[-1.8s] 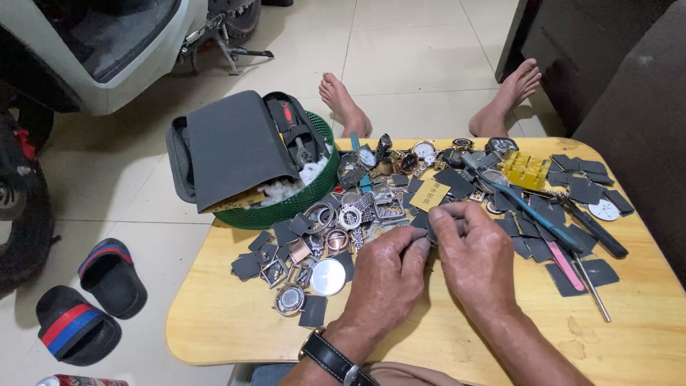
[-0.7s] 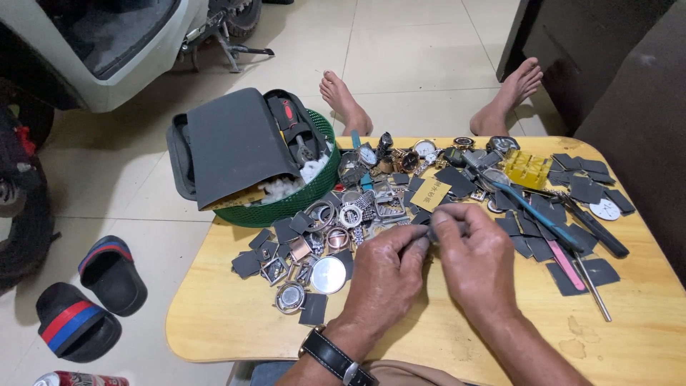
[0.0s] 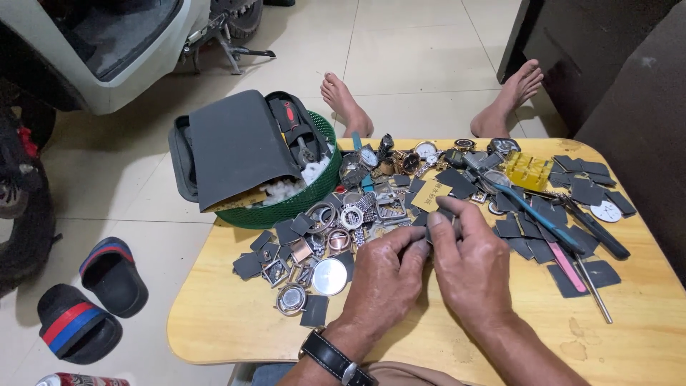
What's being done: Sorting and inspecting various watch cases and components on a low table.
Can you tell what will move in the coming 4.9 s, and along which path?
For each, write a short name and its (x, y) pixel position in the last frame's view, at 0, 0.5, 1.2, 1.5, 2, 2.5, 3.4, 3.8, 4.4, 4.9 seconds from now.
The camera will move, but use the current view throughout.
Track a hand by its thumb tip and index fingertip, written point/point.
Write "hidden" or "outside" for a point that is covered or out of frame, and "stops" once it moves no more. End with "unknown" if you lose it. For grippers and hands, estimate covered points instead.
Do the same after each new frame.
left hand: (425, 248)/(436, 239) (422, 246)/(432, 250) (428, 249)/(433, 262) (422, 247)/(429, 253) stops
right hand: (435, 218)/(443, 201) (434, 220)/(442, 222) stops

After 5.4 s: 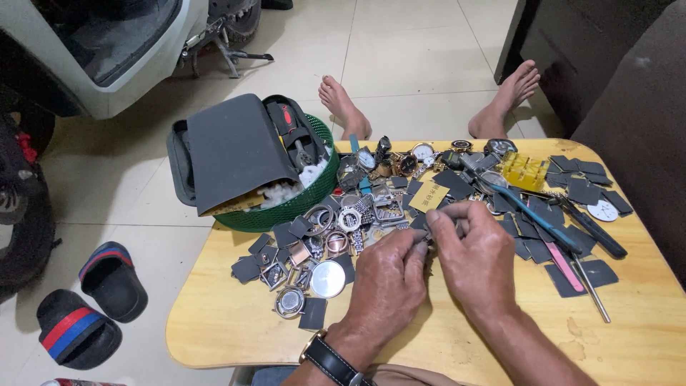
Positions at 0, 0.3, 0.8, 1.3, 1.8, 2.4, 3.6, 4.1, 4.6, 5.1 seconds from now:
small silver watch case: (429, 242) (429, 230) (423, 228) (425, 237) (430, 237) (429, 235) (426, 237) (424, 239) (425, 235) (431, 235)
folded dark gray sandpaper piece: (428, 226) (445, 217) (434, 243) (434, 240) (431, 230) (434, 230) (430, 236) (428, 234) (431, 237) (438, 224)
left hand: (422, 250)/(431, 248) (423, 242)/(433, 237) (419, 242)/(428, 239) (424, 244)/(434, 241) (424, 246)/(431, 244) (420, 246)/(429, 240) (423, 248)/(432, 240) (424, 248)/(433, 245) (420, 246)/(432, 236) (424, 248)/(435, 233)
right hand: (436, 217)/(443, 217) (451, 216)/(446, 206) (433, 232)/(431, 229) (433, 230)/(426, 221) (431, 226)/(430, 221) (438, 223)/(439, 215) (429, 220)/(432, 221) (431, 218)/(438, 220) (433, 220)/(435, 219) (435, 211)/(430, 205)

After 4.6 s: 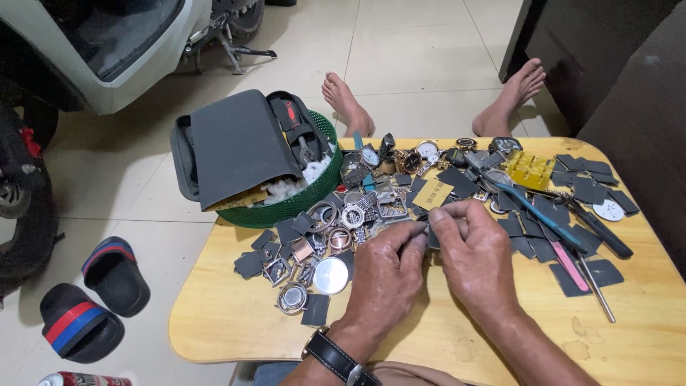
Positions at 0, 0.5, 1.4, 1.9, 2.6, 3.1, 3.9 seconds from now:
small silver watch case: (427, 233) (433, 232) (441, 233) (444, 231) (434, 242) (428, 241) (426, 236)
folded dark gray sandpaper piece: (433, 235) (440, 222) (452, 223) (453, 218) (435, 232) (432, 227) (434, 241)
left hand: (422, 243)/(433, 234) (426, 246)/(437, 231) (433, 252)/(444, 236) (435, 252)/(446, 238) (426, 243)/(440, 239) (422, 237)/(430, 248) (423, 245)/(435, 244)
right hand: (435, 218)/(437, 217) (437, 209)/(432, 203) (450, 209)/(442, 206) (453, 204)/(444, 200) (435, 215)/(438, 214) (437, 216)/(438, 218) (434, 226)/(433, 221)

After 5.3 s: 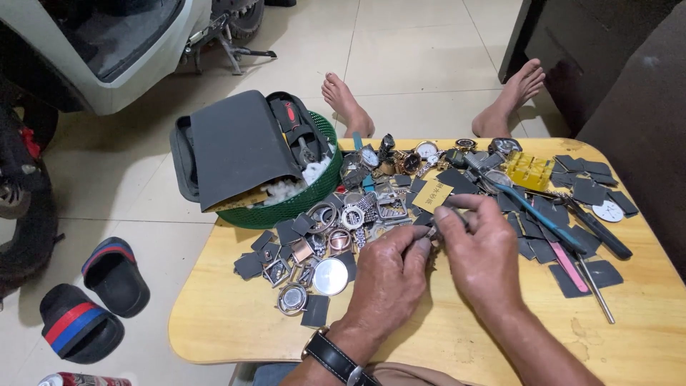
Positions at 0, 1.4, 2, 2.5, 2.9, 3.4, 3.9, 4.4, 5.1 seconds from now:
folded dark gray sandpaper piece: (437, 227) (427, 228) (440, 227) (437, 227) (424, 225) (423, 225) (425, 226) (423, 224) (443, 217)
right hand: (443, 218)/(453, 203) (429, 224)/(436, 214) (444, 213)/(452, 205) (443, 214)/(451, 208) (428, 228)/(433, 215) (432, 225)/(436, 214) (435, 226)/(441, 214) (428, 221)/(438, 216) (443, 207)/(448, 207)

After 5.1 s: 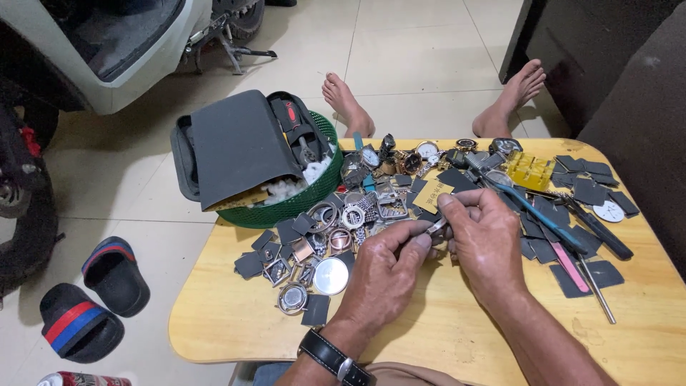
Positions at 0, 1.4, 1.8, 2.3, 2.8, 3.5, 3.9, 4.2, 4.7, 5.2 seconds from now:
small silver watch case: (437, 228) (431, 238) (429, 239) (433, 236) (430, 233) (427, 230) stops
folded dark gray sandpaper piece: (443, 216) (427, 223) (425, 227) (433, 225) (436, 222) (435, 224) (433, 239) (439, 231) stops
left hand: (423, 243)/(437, 234) (426, 249)/(436, 249) (426, 250)/(437, 254) (428, 245)/(441, 242) (424, 243)/(437, 238) (422, 241)/(430, 233) (421, 243)/(432, 231) (421, 242)/(429, 231) stops
right hand: (443, 205)/(448, 205) (433, 211)/(440, 213) (432, 220)/(437, 222) (436, 216)/(438, 219) (440, 212)/(444, 215) (439, 213)/(442, 212) (433, 223)/(430, 211) (438, 213)/(433, 205) stops

